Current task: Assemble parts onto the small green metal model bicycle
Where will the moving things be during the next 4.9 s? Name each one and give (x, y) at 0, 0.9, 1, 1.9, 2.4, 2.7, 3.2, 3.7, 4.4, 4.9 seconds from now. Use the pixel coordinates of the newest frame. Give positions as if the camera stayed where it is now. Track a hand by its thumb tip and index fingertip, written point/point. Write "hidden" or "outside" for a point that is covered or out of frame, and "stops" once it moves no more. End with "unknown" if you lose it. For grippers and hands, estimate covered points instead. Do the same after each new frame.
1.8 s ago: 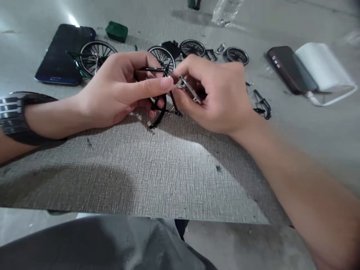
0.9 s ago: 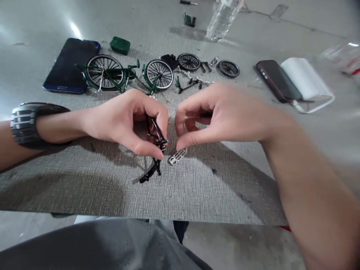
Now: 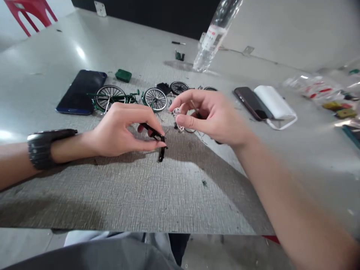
black model bicycle frame: (157, 140) (150, 118) (151, 117) (150, 118) (151, 119) (152, 119) (149, 117) (150, 118) stops
silver miniature luggage rack: (178, 118) (166, 117) (165, 118) (161, 120) (161, 123) (165, 124) (162, 120) stops
left hand: (165, 144)/(161, 137) (151, 118)/(154, 118) (152, 118)/(154, 117) (152, 118)/(154, 118) (152, 120)/(157, 119) (154, 119)/(156, 119) stops
right hand: (173, 122)/(171, 113) (163, 114)/(175, 116) (161, 118)/(175, 118) (159, 122)/(174, 121) (158, 125)/(172, 123) (161, 118)/(170, 122) (161, 119)/(167, 116) (160, 119)/(169, 119) stops

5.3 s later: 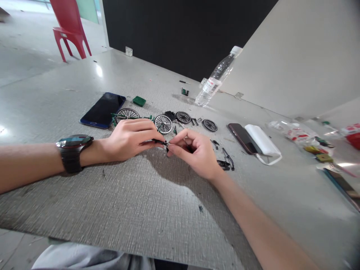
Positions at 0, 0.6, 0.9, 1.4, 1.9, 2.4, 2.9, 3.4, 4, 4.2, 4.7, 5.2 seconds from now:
black model bicycle frame: (159, 142) (161, 141) (162, 141) (159, 142) (160, 140) (160, 140) (158, 140) (157, 136) (164, 145) (164, 148) (167, 149) (167, 149)
silver miniature luggage rack: (168, 147) (172, 150) (173, 153) (174, 150) (174, 148) (173, 148) (174, 147) (179, 137) (172, 144) (174, 153) (170, 157) (170, 157)
left hand: (163, 144)/(163, 142) (162, 145)/(163, 144) (161, 148)/(163, 148) (163, 144)/(163, 143) (161, 140)/(161, 144) (160, 140)/(160, 143) (164, 144)/(166, 139) (170, 139)/(170, 135) (160, 144)/(165, 146) (160, 147)/(166, 149) (160, 149)/(166, 151) (160, 151)/(168, 152)
right hand: (166, 147)/(170, 146) (169, 143)/(169, 140) (175, 142)/(173, 143) (179, 133)/(179, 134) (172, 138)/(168, 134) (171, 144)/(165, 140) (174, 145)/(166, 141) (182, 138)/(176, 130) (187, 130)/(186, 135) (192, 139)/(192, 139) (191, 135)/(184, 131) (203, 127)/(197, 127)

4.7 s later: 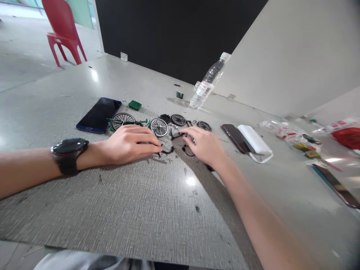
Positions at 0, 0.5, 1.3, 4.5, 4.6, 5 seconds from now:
green model bicycle: (141, 124) (141, 124) (141, 124) (155, 124) (160, 123) (168, 122)
small black cable loop: (188, 151) (188, 151) (188, 151) hidden hidden (204, 152)
right hand: (186, 137)/(179, 133) (197, 129)/(191, 129) (212, 140)/(216, 141) (177, 136)/(178, 130) (180, 135)/(180, 130) (194, 129)/(191, 125)

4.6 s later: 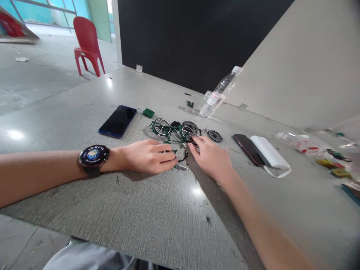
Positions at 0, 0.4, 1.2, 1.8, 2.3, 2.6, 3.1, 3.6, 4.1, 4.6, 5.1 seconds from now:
green model bicycle: (173, 132) (181, 131) (181, 131) (181, 131) (181, 131) (181, 131) (181, 131) (181, 131) (178, 130) (177, 130) (175, 129)
left hand: (169, 161)/(176, 162) (168, 162)/(177, 164) (167, 160)/(175, 161) (167, 160)/(174, 161) (167, 158)/(169, 160) stops
right hand: (191, 143)/(191, 139) (205, 138)/(201, 134) (213, 150)/(212, 152) (212, 149)/(211, 148) (216, 141)/(212, 141) (216, 141)/(212, 139) (212, 144)/(209, 141) (210, 142)/(204, 135) (206, 142)/(203, 134) stops

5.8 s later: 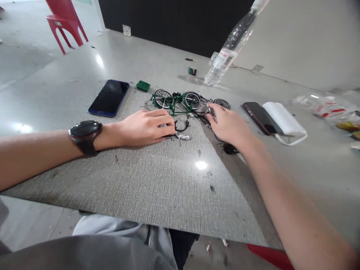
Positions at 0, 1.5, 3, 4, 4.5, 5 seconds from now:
left hand: (167, 133)/(170, 133) (168, 133)/(170, 132) (168, 135)/(173, 125) (166, 133)/(172, 126) stops
right hand: (207, 114)/(207, 105) (210, 113)/(210, 106) (208, 113)/(203, 111) (191, 124)/(192, 114) (161, 188)/(159, 183) unknown

